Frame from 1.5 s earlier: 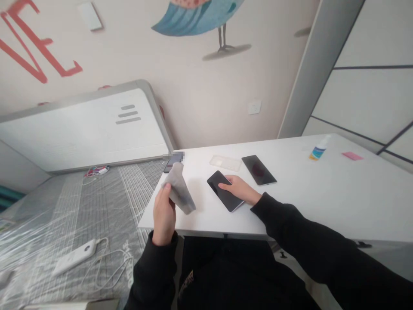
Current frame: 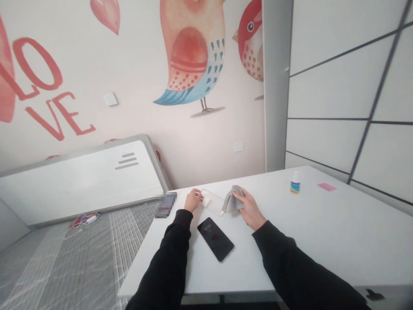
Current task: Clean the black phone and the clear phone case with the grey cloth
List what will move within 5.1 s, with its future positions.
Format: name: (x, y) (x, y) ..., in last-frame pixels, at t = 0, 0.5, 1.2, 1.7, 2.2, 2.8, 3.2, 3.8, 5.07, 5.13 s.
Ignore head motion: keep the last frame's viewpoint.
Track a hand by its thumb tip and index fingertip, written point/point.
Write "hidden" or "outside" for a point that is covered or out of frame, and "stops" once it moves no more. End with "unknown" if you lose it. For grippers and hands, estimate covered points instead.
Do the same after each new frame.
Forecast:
grey cloth: (232, 201) (216, 197) (200, 201) (201, 199) (211, 195) (200, 200) (206, 198) (205, 199) (200, 198) (199, 200)
clear phone case: (212, 201) (212, 194) (200, 204) (200, 200) (207, 196) (201, 202) (202, 202) (202, 199) (200, 200) (199, 201)
left hand: (201, 196)/(201, 194) (208, 203)/(205, 193) (201, 212)/(201, 195) (201, 212)/(200, 193) (203, 204)/(206, 190) (194, 200)/(202, 191) (196, 202)/(203, 192) (205, 199)/(203, 189) (194, 195)/(206, 190) (191, 195)/(202, 190)
right hand: (233, 192)/(235, 188) (217, 195)/(215, 189) (203, 212)/(199, 200) (202, 210)/(199, 198) (205, 204)/(205, 194) (201, 216)/(198, 204) (209, 205)/(203, 197) (204, 208)/(201, 194) (192, 215)/(193, 196) (191, 217)/(192, 200)

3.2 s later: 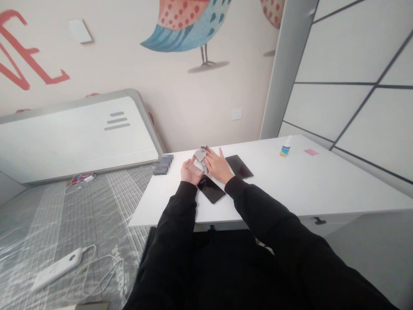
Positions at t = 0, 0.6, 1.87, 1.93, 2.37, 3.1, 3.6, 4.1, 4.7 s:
grey cloth: (201, 158) (200, 158) (196, 156) (195, 158) (191, 163) (197, 160) (196, 164) (207, 152) (203, 168)
clear phone case: (197, 161) (198, 158) (195, 159) (194, 160) (184, 160) (196, 160) (185, 158) (192, 159) (200, 160)
left hand: (192, 160)/(198, 151) (201, 157)/(199, 149) (190, 154)/(202, 150) (187, 154)/(198, 150) (172, 157)/(178, 148) (189, 155)/(199, 151) (175, 154)/(179, 148) unknown
right hand: (204, 163)/(198, 156) (199, 165)/(197, 153) (188, 170)/(190, 155) (188, 171)/(188, 158) (186, 177)/(188, 165) (188, 181)/(189, 162) (186, 182)/(190, 170) (199, 159)/(197, 152) (204, 155)/(202, 160)

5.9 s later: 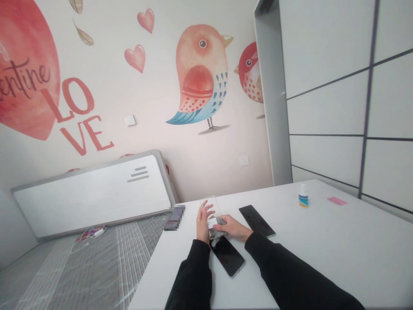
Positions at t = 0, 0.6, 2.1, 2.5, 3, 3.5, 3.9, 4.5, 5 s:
grey cloth: (218, 230) (219, 228) (227, 211) (224, 210) (224, 223) (222, 217) (221, 234) (216, 221) (219, 213)
clear phone case: (213, 215) (213, 217) (227, 226) (227, 226) (225, 226) (224, 225) (216, 219) (212, 217) (218, 218)
left hand: (205, 206)/(207, 202) (209, 207)/(211, 201) (222, 212)/(217, 201) (221, 213)/(215, 202) (218, 211)/(213, 203) (217, 211)/(213, 203) (207, 207)/(205, 201) (203, 206)/(204, 201) (212, 208)/(214, 203)
right hand: (213, 227)/(212, 226) (213, 227)/(212, 223) (220, 214)/(221, 209) (220, 213)/(220, 208) (219, 212)/(218, 218) (218, 215)/(216, 213) (214, 231)/(213, 230) (215, 232)/(211, 218) (216, 213)/(211, 207)

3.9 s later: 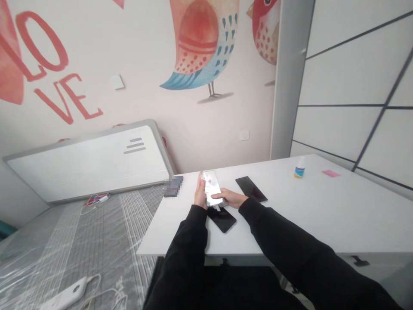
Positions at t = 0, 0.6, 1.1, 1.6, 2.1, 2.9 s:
grey cloth: (216, 200) (213, 188) (215, 182) (207, 186) (206, 186) (209, 183)
left hand: (205, 177)/(202, 171) (200, 175)/(201, 171) (209, 178)/(211, 173) (201, 180)/(205, 172) (201, 180)/(205, 173) (202, 175)/(202, 170)
right hand: (210, 197)/(209, 196) (212, 198)/(208, 186) (213, 182)/(208, 177) (203, 204)/(203, 196) (198, 205)/(200, 190) (199, 203)/(202, 185)

